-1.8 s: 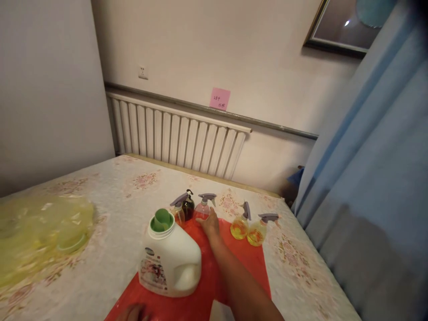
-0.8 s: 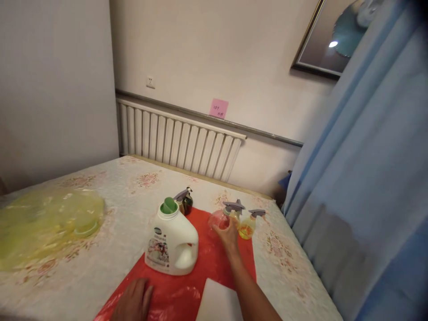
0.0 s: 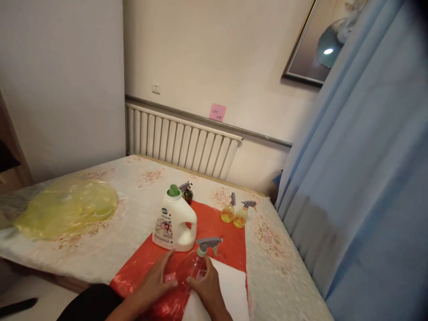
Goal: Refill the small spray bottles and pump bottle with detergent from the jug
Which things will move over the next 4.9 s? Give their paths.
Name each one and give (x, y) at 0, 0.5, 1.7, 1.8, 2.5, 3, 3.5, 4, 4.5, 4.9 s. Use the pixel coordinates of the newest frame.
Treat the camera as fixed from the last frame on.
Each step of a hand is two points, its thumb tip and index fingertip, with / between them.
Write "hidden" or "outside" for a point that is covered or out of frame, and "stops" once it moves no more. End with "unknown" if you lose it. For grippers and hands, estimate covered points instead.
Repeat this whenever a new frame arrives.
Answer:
clear pink spray bottle: (192, 268) (182, 273) hidden hidden hidden hidden (185, 281) (185, 280) (186, 276) (187, 276)
grey trigger spray head with tube: (209, 244) (187, 251) (190, 258) (189, 257) (189, 258) (188, 258) (187, 255) (182, 256) (192, 245) (209, 237)
left hand: (173, 277)/(173, 251) (186, 270)/(187, 256) unknown
right hand: (191, 278)/(196, 256) (181, 276)/(184, 260) (188, 267)/(187, 266) (190, 266)/(188, 268) (187, 275)/(186, 262) (186, 273)/(186, 254) (188, 270)/(188, 251) (185, 272)/(184, 258) (190, 257)/(191, 248) (204, 247)/(207, 238)

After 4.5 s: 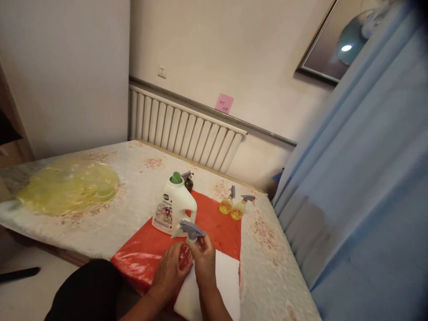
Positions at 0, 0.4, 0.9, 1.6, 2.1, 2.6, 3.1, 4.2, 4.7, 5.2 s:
clear pink spray bottle: (184, 259) (185, 258) (184, 259) (184, 258) (184, 258) (184, 258) (182, 260) (193, 241) (191, 242) (188, 243)
grey trigger spray head with tube: (192, 231) (209, 224) (205, 226) (229, 226) (223, 227) (219, 227) stops
left hand: (188, 258)/(187, 247) (186, 259)/(186, 246) (187, 259)/(185, 245) (186, 260)/(185, 246) (186, 259)/(185, 246) (187, 262)/(185, 245) (182, 271)/(181, 241) (194, 248)/(196, 226) unknown
right hand: (189, 241)/(191, 233) (204, 234)/(207, 225) (201, 235)/(204, 226) (230, 224)/(229, 224) unknown

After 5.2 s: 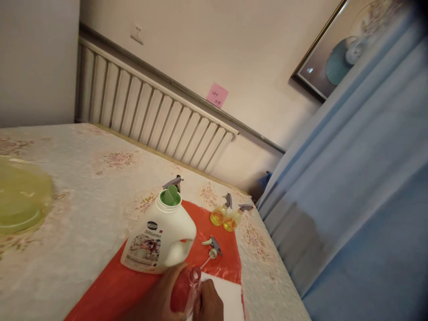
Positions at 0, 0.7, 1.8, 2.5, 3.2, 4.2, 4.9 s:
clear pink spray bottle: (186, 290) (185, 290) (186, 290) (185, 289) (185, 289) (185, 290) (182, 277)
white detergent jug with green spout: (159, 235) (159, 235) (159, 235) (159, 235) (159, 235) (166, 217) (230, 249)
left hand: (181, 306)/(191, 265) (178, 312)/(189, 265) (178, 312)/(190, 266) (181, 311)/(191, 266) (177, 315)/(187, 265) (177, 320)/(188, 267) (177, 301)/(183, 256)
right hand: (199, 287)/(197, 297) (199, 288)/(197, 296) (198, 288)/(197, 297) (198, 288)/(197, 297) (206, 264)/(206, 263) (181, 217)/(186, 213) (247, 232)/(252, 240)

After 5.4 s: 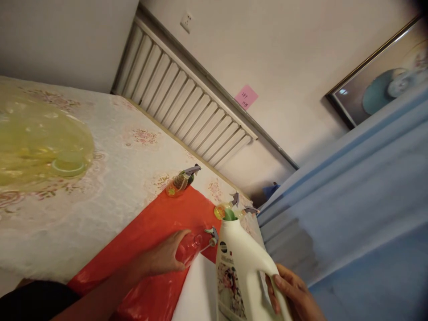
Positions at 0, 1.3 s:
white detergent jug with green spout: (246, 276) (246, 289)
right hand: (274, 274)/(269, 287) (272, 291)/(253, 276)

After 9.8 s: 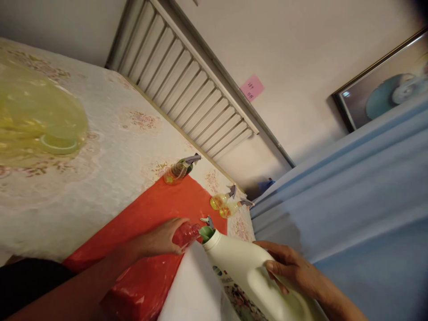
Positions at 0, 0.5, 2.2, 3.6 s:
white detergent jug with green spout: (250, 276) (250, 276) hidden (180, 194)

